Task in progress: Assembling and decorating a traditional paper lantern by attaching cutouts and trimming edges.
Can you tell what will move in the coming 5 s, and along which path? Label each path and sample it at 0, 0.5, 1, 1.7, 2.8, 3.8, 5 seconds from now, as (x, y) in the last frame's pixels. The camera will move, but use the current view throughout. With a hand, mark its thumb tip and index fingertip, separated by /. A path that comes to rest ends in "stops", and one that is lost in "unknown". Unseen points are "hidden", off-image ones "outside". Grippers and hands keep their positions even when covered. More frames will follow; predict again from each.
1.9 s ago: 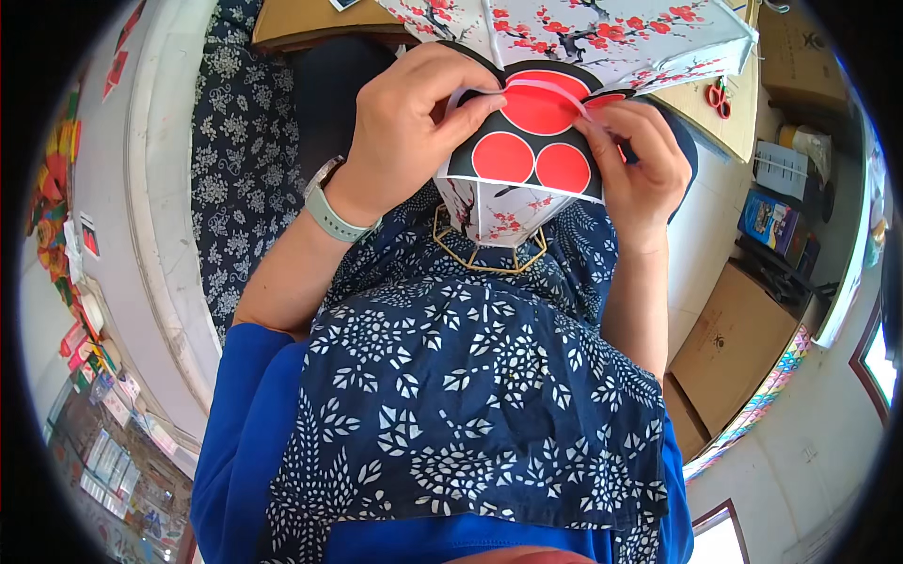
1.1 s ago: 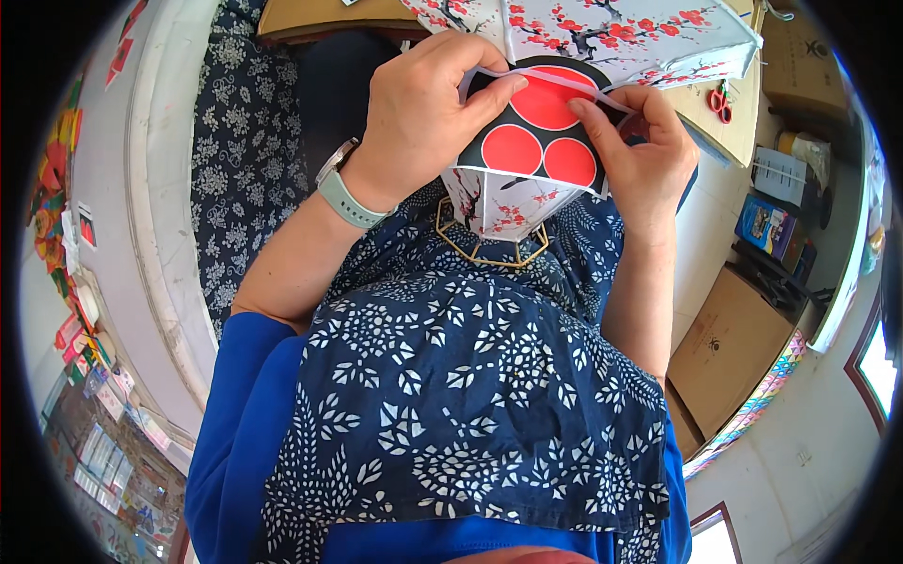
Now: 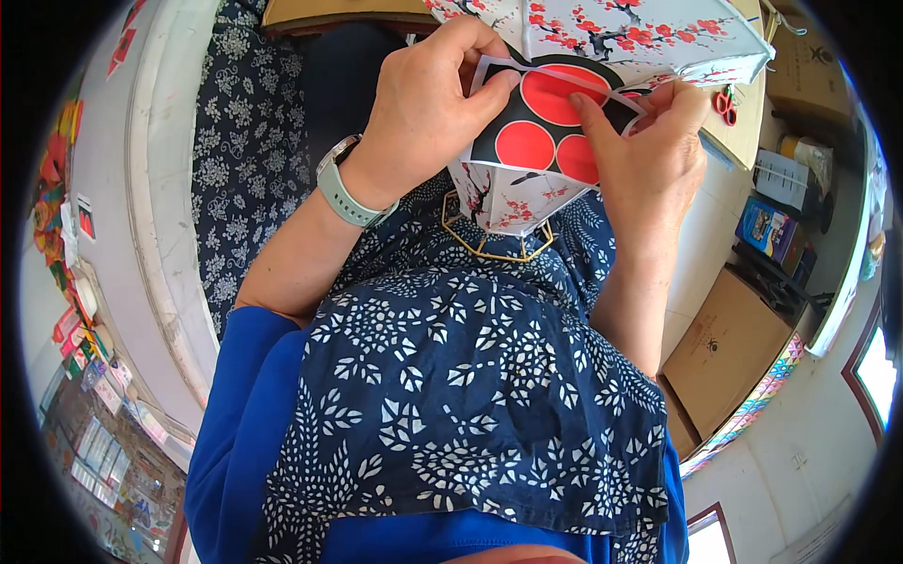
black paper sheet with red circles: (547, 123) (538, 118) (540, 109) (574, 123) (573, 117) (558, 125) (541, 111)
left hand: (511, 79)/(496, 59) (505, 72)/(493, 55) (459, 139)/(463, 120) (466, 127)/(467, 116) (469, 130)/(471, 119) (456, 129)/(459, 118) (517, 152)/(513, 86)
right hand: (576, 101)/(658, 94) (579, 104)/(600, 106) (552, 93)/(556, 94) (639, 128)/(642, 127) (569, 184)/(524, 145) (647, 189)/(646, 181) (560, 154)/(583, 97)

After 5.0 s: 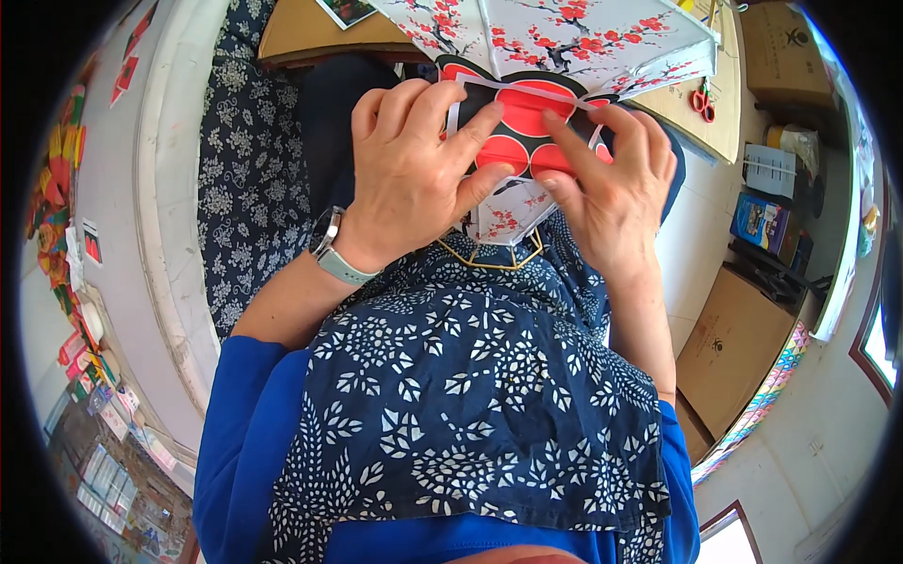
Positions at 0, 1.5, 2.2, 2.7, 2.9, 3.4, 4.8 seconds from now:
black paper sheet with red circles: (525, 130) outside stops
black paper sheet with red circles: (141, 28) (141, 28) outside (95, 97) hidden (172, 115) (565, 303)
small red square paper cutout: hidden hidden hidden hidden hidden (122, 186) (94, 189)
left hand: (501, 169)/(493, 107) (353, 114)/(354, 117) unknown
right hand: (541, 167)/(559, 111) (543, 268)/(554, 240) (605, 241)/(606, 242) (615, 215)/(606, 218) (601, 206)/(591, 203) (271, 239)/(266, 191) (595, 282)/(584, 289)

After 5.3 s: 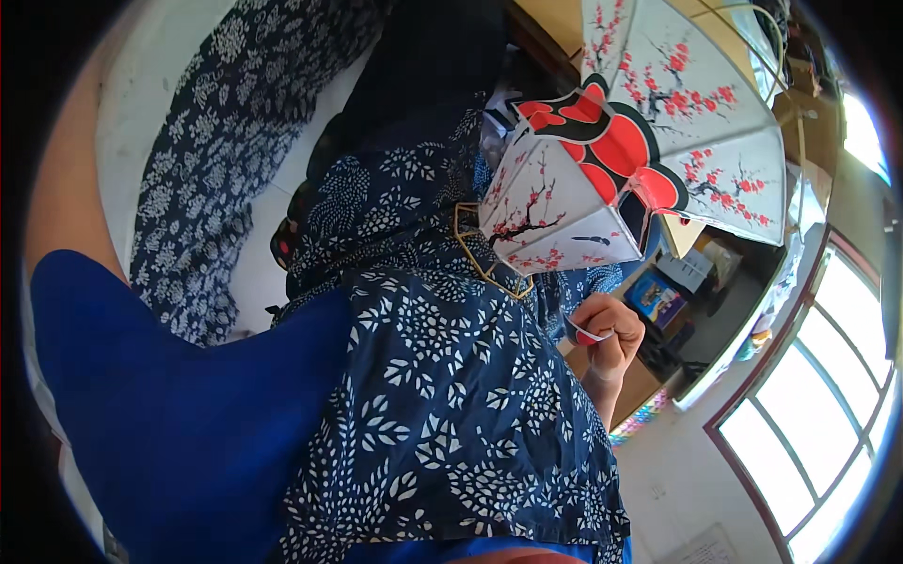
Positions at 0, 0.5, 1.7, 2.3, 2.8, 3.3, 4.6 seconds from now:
black paper sheet with red circles: (586, 333) (568, 325) (578, 313) (571, 296) (566, 278) hidden (559, 271)
right hand: (596, 322)/(588, 336) (584, 322)/(571, 328) (586, 297)/(571, 301) (581, 290)/(569, 289) (577, 264)/(564, 262) unknown

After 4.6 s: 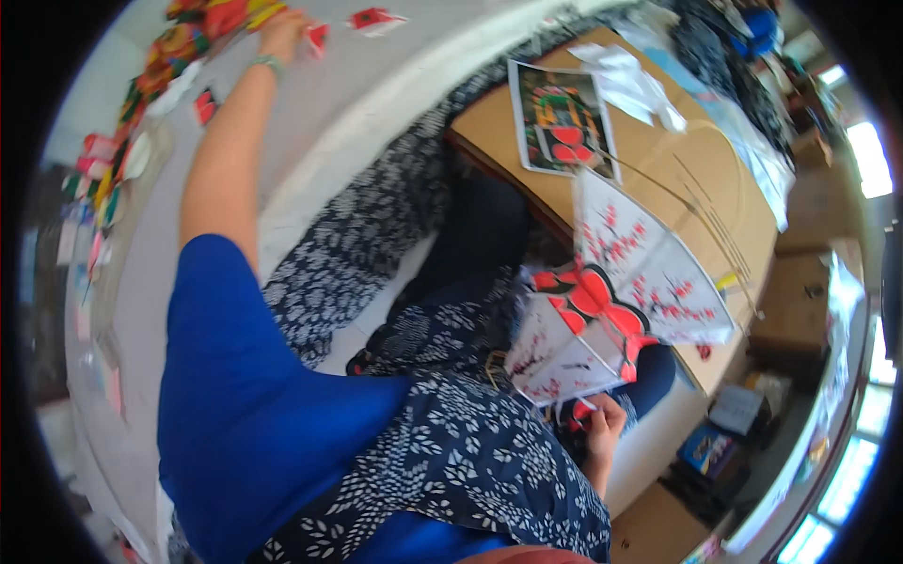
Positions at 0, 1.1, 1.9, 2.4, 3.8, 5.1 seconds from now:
black paper sheet with red circles: (578, 413) (580, 410) (596, 436) (592, 415) (606, 332) (606, 331)
small red square paper cutout: (317, 38) (337, 9) hidden hidden hidden hidden
left hand: (307, 17)/(306, 11) (332, 8)/(324, 14) (445, 203)/(462, 180) (557, 418)/(578, 383) (574, 316)/(572, 305) (574, 312)/(573, 302)
right hand: (596, 409)/(582, 408) (595, 409)/(583, 406) (610, 445)/(602, 432) (618, 424)/(627, 401) (618, 362)/(651, 346) unknown

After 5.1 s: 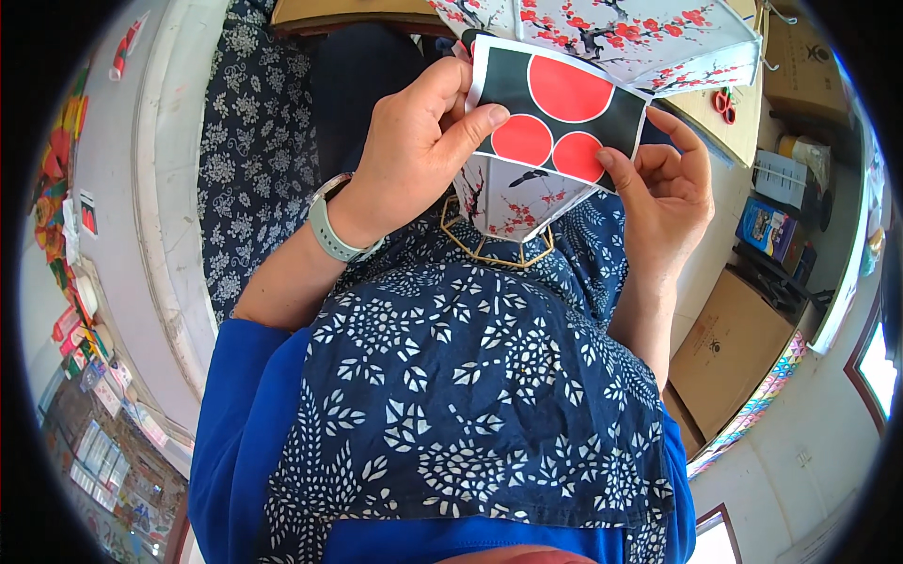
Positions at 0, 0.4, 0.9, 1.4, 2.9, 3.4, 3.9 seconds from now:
left hand: (490, 112)/(485, 100) (491, 117)/(486, 102) (498, 128)/(494, 106) (496, 123)/(497, 100) (498, 124)/(493, 98) (526, 89)/(512, 68) (522, 85)/(509, 67)

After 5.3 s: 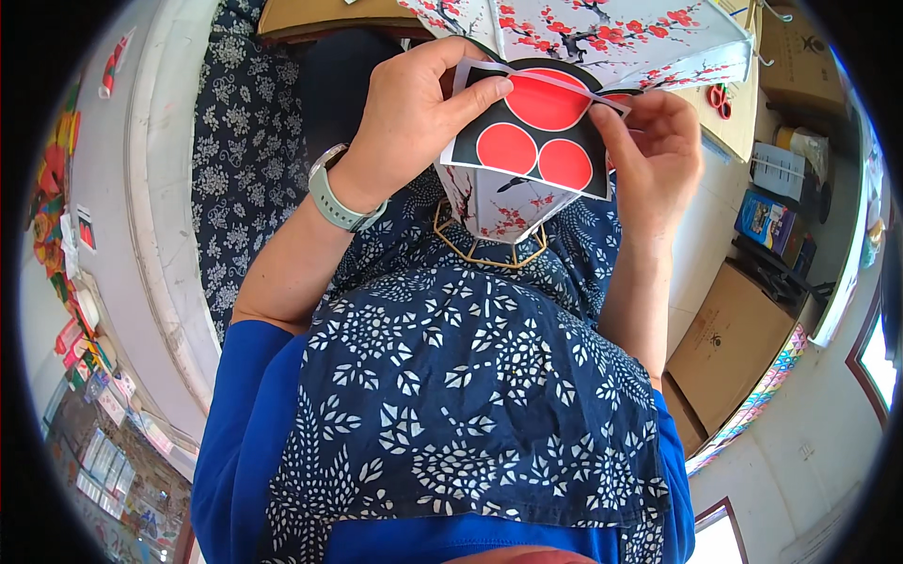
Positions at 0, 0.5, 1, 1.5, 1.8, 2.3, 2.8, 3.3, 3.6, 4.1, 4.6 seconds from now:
black paper sheet with red circles: (536, 128) (510, 122) (535, 125) (540, 119) (544, 122) (521, 113) (538, 122) (538, 122) (538, 121) (535, 120) (520, 116)
left hand: (506, 87)/(495, 69) (493, 84)/(489, 70) (497, 83)/(492, 69) (497, 168)/(502, 136) (497, 185)/(513, 163) (477, 183)/(474, 156) (482, 173)/(473, 141) (477, 169)/(470, 130) (479, 167)/(476, 130) (468, 128)/(449, 92) (481, 95)/(459, 90)
right hand: (598, 105)/(630, 101) (536, 104)/(542, 100) (586, 115)/(584, 111) (562, 187)/(566, 171) (562, 191)/(565, 170) (519, 150)/(520, 139) (593, 169)/(598, 165) (600, 164)/(613, 168) (594, 149)/(609, 158) (609, 133)/(587, 105) (573, 151)/(510, 104)

